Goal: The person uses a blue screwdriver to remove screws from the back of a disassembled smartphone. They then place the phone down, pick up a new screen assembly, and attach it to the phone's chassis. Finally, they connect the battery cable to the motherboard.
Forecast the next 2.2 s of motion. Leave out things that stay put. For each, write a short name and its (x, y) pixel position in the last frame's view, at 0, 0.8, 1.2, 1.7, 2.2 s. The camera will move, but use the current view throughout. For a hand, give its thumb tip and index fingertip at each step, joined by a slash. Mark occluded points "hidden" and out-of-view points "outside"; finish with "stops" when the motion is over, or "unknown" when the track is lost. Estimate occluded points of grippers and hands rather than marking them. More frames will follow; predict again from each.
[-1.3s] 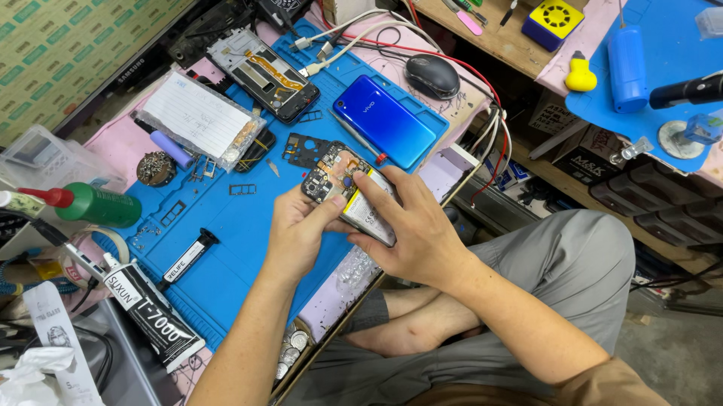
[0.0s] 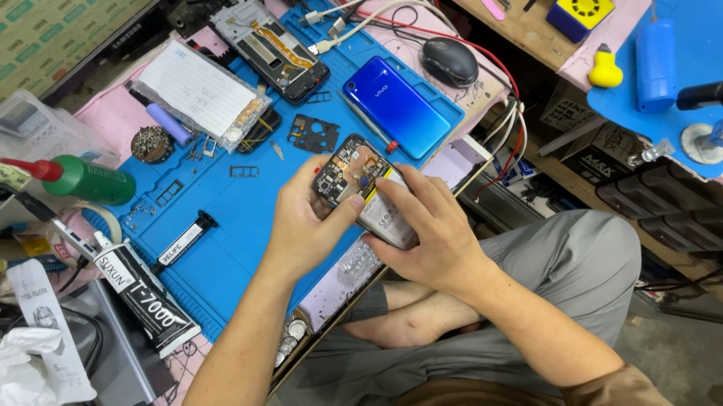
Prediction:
left hand: (360, 192)/(354, 167) (350, 177)/(347, 163) stops
right hand: (371, 237)/(381, 176) (368, 249)/(369, 191) stops

